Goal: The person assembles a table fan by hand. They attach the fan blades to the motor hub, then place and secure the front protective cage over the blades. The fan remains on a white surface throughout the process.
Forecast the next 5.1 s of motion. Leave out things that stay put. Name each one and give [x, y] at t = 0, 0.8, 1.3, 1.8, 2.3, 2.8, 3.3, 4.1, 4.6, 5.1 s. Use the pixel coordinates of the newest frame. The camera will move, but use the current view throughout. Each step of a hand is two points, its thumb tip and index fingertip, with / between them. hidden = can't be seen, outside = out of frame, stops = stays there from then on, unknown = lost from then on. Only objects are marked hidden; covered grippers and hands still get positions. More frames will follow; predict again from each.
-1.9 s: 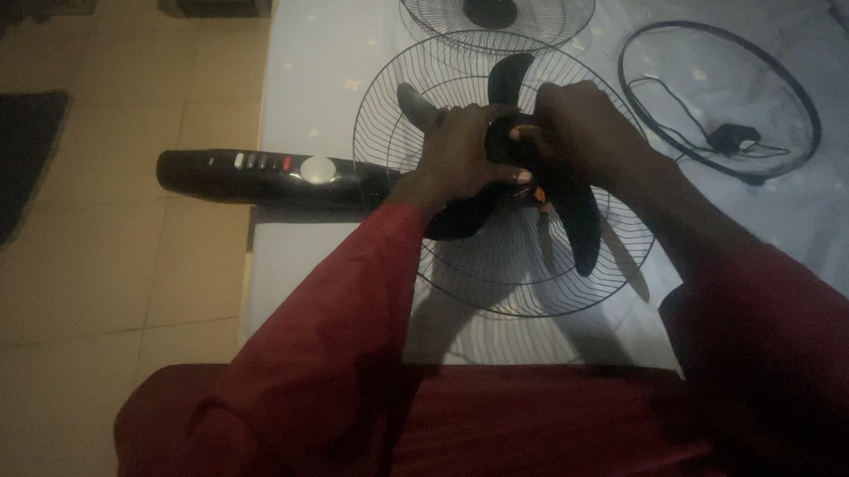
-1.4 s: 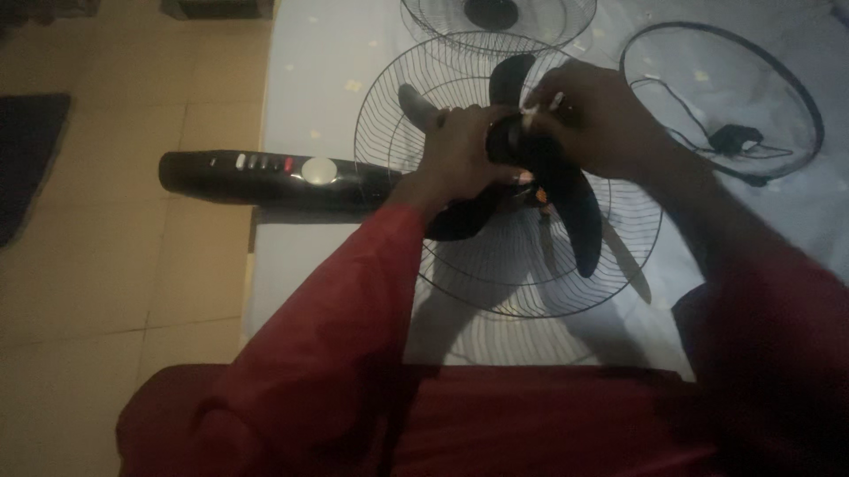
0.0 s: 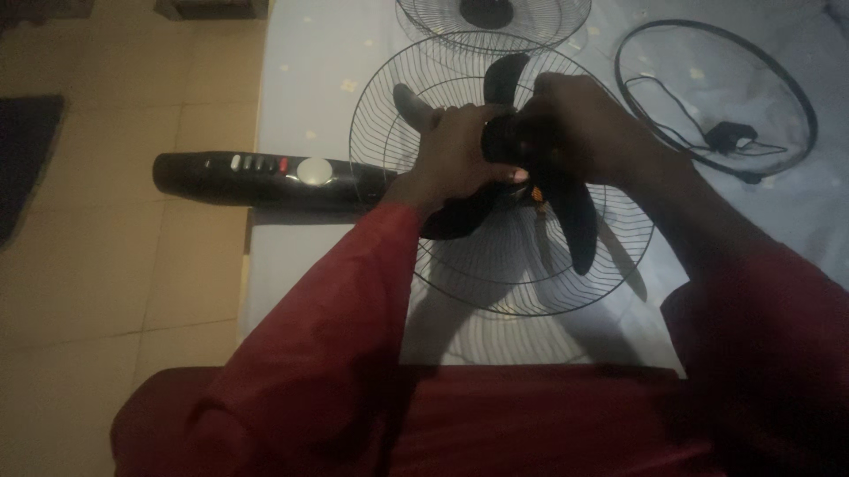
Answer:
left hand: [522, 180]/[518, 136] [524, 182]/[520, 117] [526, 180]/[519, 118] [525, 183]/[515, 123] [526, 179]/[522, 119] [527, 179]/[523, 124] [525, 182]/[516, 126] [526, 180]/[517, 118] [524, 184]/[518, 127] [524, 181]/[516, 119]
right hand: [529, 150]/[526, 127] [504, 130]/[549, 137] [546, 102]/[574, 136] [518, 141]/[538, 130] [521, 133]/[531, 117] [516, 143]/[520, 128] [514, 133]/[517, 111] [516, 131]/[528, 104] [528, 140]/[541, 134] [511, 123]/[522, 107]

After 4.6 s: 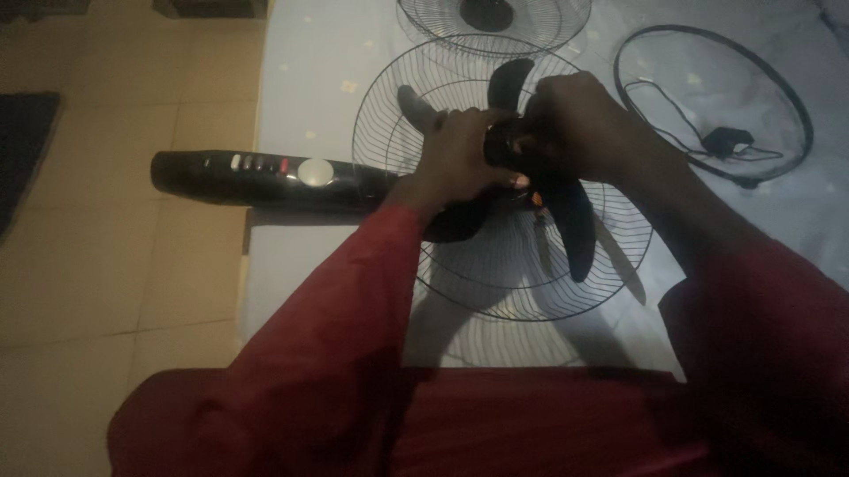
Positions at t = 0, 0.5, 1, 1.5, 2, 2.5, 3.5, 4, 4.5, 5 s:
right hand: [528, 141]/[540, 135] [511, 125]/[522, 109] [517, 138]/[535, 124] [527, 156]/[515, 137] [531, 141]/[520, 123] [530, 130]/[523, 112] [517, 135]/[515, 121] [528, 140]/[522, 98] [511, 140]/[543, 133] [524, 124]/[517, 118]

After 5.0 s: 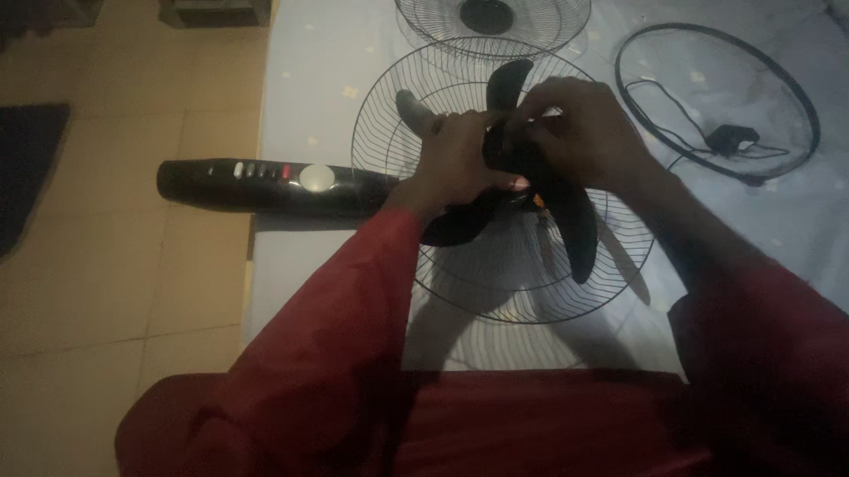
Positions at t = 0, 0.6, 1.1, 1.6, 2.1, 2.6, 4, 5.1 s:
right hand: [525, 129]/[517, 122] [525, 138]/[510, 134] [522, 162]/[510, 144] [516, 142]/[536, 132] [525, 121]/[545, 122] [538, 125]/[523, 109] [516, 146]/[531, 150] [523, 160]/[521, 141]

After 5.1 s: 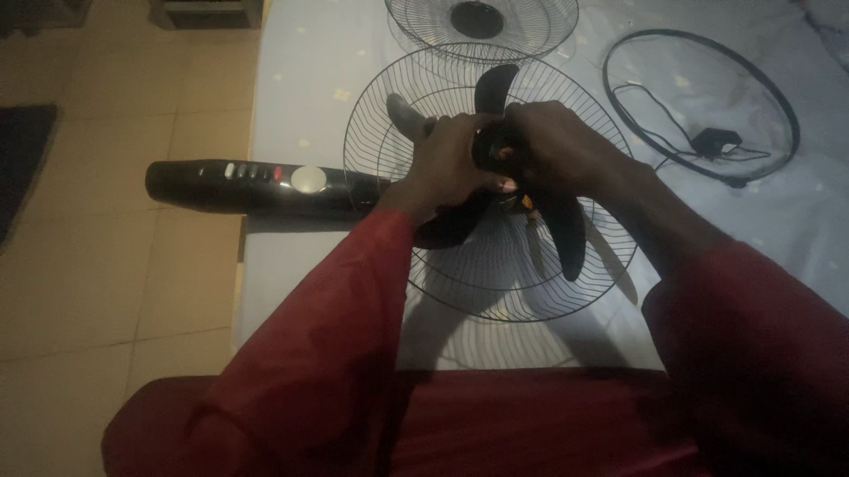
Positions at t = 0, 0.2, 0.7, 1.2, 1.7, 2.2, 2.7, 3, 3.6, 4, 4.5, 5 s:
left hand: [511, 190]/[508, 129] [510, 188]/[501, 128] [507, 189]/[505, 131] [367, 103]/[339, 75] [363, 119]/[372, 120] [380, 137]/[373, 119] [363, 120]/[363, 119] [377, 108]/[340, 69] [501, 185]/[486, 139] [501, 182]/[488, 135] [498, 172]/[484, 137] [501, 181]/[490, 139]
right hand: [515, 162]/[513, 143] [509, 163]/[504, 143] [507, 160]/[493, 139] [576, 130]/[569, 104] [617, 115]/[612, 118] [577, 150]/[573, 107] [565, 166]/[554, 131] [549, 139]/[544, 106] [516, 156]/[498, 137] [512, 173]/[505, 136] [512, 159]/[521, 138] [516, 164]/[502, 132]

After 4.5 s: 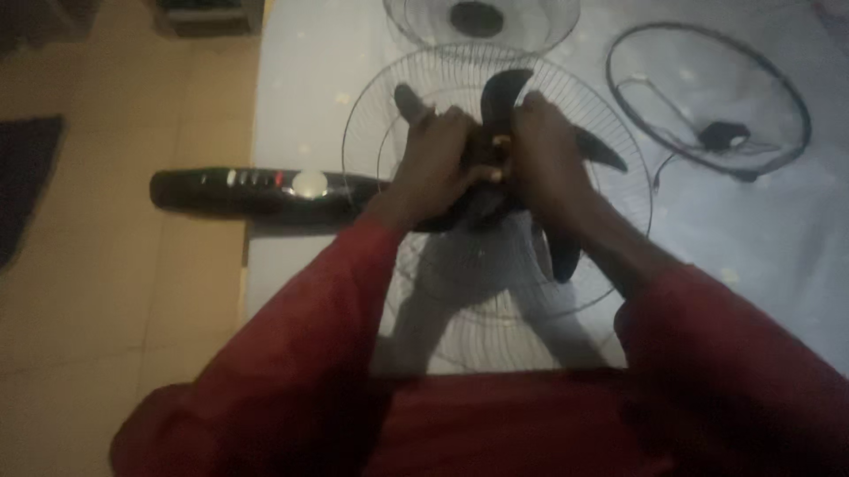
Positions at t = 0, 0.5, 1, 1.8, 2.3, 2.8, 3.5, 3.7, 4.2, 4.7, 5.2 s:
left hand: [494, 169]/[479, 134] [497, 179]/[485, 137] [493, 174]/[482, 143] [487, 175]/[479, 140] [484, 174]/[476, 139] [487, 172]/[479, 141] [487, 172]/[477, 152] [486, 174]/[475, 156] [485, 175]/[472, 159] [484, 176]/[471, 159] [482, 179]/[474, 150]
right hand: [508, 156]/[517, 135] [512, 161]/[496, 129] [502, 136]/[510, 118] [506, 160]/[515, 125] [517, 161]/[514, 124] [495, 142]/[529, 129] [488, 146]/[513, 128] [487, 149]/[508, 133] [491, 151]/[507, 134] [492, 152]/[505, 134] [498, 152]/[507, 124]

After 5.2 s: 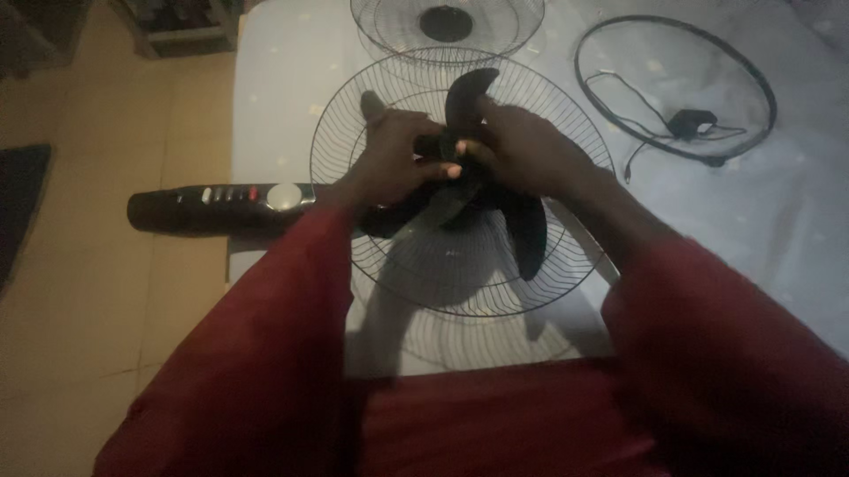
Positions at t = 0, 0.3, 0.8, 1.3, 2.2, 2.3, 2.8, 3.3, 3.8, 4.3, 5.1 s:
left hand: [457, 178]/[448, 149] [351, 111]/[322, 74] [319, 118]/[331, 122] [318, 124]/[331, 127] [317, 121]/[330, 128] [316, 121]/[330, 127] [317, 121]/[331, 128] [315, 121]/[333, 129] [313, 121]/[332, 132] [264, 134]/[269, 127] [240, 182]/[253, 193]
right hand: [470, 150]/[479, 121] [547, 127]/[544, 95] [561, 141]/[545, 128] [583, 139]/[574, 147] [557, 168]/[536, 142] [558, 157]/[554, 117] [587, 146]/[584, 135] [542, 163]/[533, 119] [525, 158]/[517, 112] [545, 151]/[546, 117] [495, 163]/[509, 135]

